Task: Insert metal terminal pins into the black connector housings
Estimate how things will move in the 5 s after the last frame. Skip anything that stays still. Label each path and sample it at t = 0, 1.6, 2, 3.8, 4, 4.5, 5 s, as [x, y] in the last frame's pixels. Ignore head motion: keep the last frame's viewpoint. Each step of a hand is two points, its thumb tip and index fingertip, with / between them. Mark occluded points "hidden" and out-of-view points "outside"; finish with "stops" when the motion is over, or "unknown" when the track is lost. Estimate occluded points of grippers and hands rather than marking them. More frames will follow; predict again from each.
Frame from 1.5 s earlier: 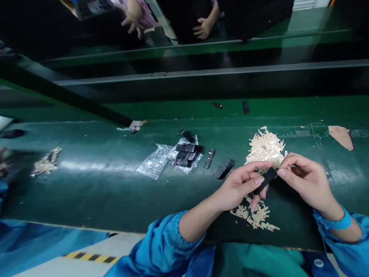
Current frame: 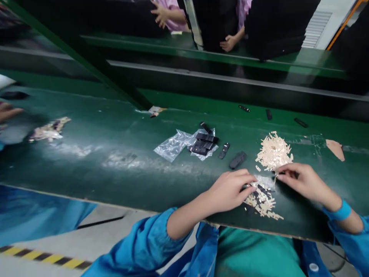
black connector housing: [262, 182] hidden [261, 166] [258, 166] hidden hidden hidden
small metal terminal pin strip: hidden hidden [264, 167] [266, 166] [268, 163] [275, 170] [274, 169]
left hand: [255, 189]/[258, 184] [270, 166]/[274, 169] unknown
right hand: [279, 175]/[278, 172] [273, 167]/[268, 171] [268, 171]/[265, 174] [272, 167]/[274, 173] [274, 164]/[273, 165] [276, 169]/[278, 173] [275, 168]/[276, 171]

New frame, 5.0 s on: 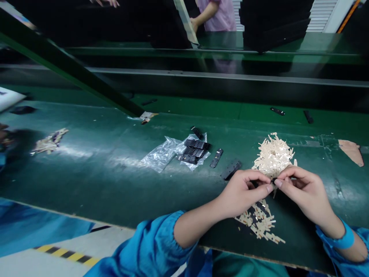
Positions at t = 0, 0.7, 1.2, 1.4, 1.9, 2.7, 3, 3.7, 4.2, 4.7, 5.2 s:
black connector housing: [232, 169] [232, 169] [233, 165] [232, 160] [264, 179] [267, 181] stops
left hand: [275, 187]/[274, 190] [281, 184]/[271, 193] [238, 169]/[229, 170] [236, 159]/[230, 164] [267, 187]/[271, 167] [267, 191]/[274, 170] [267, 191]/[274, 170] [268, 192]/[275, 170] [268, 192]/[274, 170] [270, 191]/[275, 170] [271, 193]/[275, 171]
right hand: [275, 181]/[277, 185] [271, 188]/[273, 190] [275, 180]/[276, 184] [275, 180]/[276, 185] [274, 178]/[276, 180] [274, 179]/[275, 183] [274, 178]/[275, 183] [273, 180]/[276, 182] [272, 183]/[276, 181] [274, 180]/[275, 183] [270, 184]/[277, 189]

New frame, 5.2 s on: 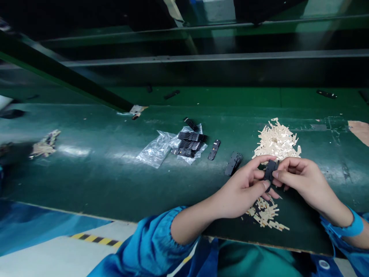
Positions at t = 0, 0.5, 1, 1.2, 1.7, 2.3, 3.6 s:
black connector housing: [270, 173] [270, 173] [271, 171] [270, 166] [272, 171] [272, 176] [266, 187]
left hand: [273, 184]/[277, 160] [273, 183]/[278, 159] [273, 175]/[274, 159] [276, 173]/[278, 165] [273, 173]/[284, 169] [273, 175]/[285, 174] [259, 192]/[258, 194]
right hand: [272, 174]/[279, 179] [271, 176]/[277, 178] [276, 165]/[280, 178] [275, 169]/[280, 181] [270, 177]/[281, 186] [284, 169]/[288, 174] [271, 200]/[271, 201]

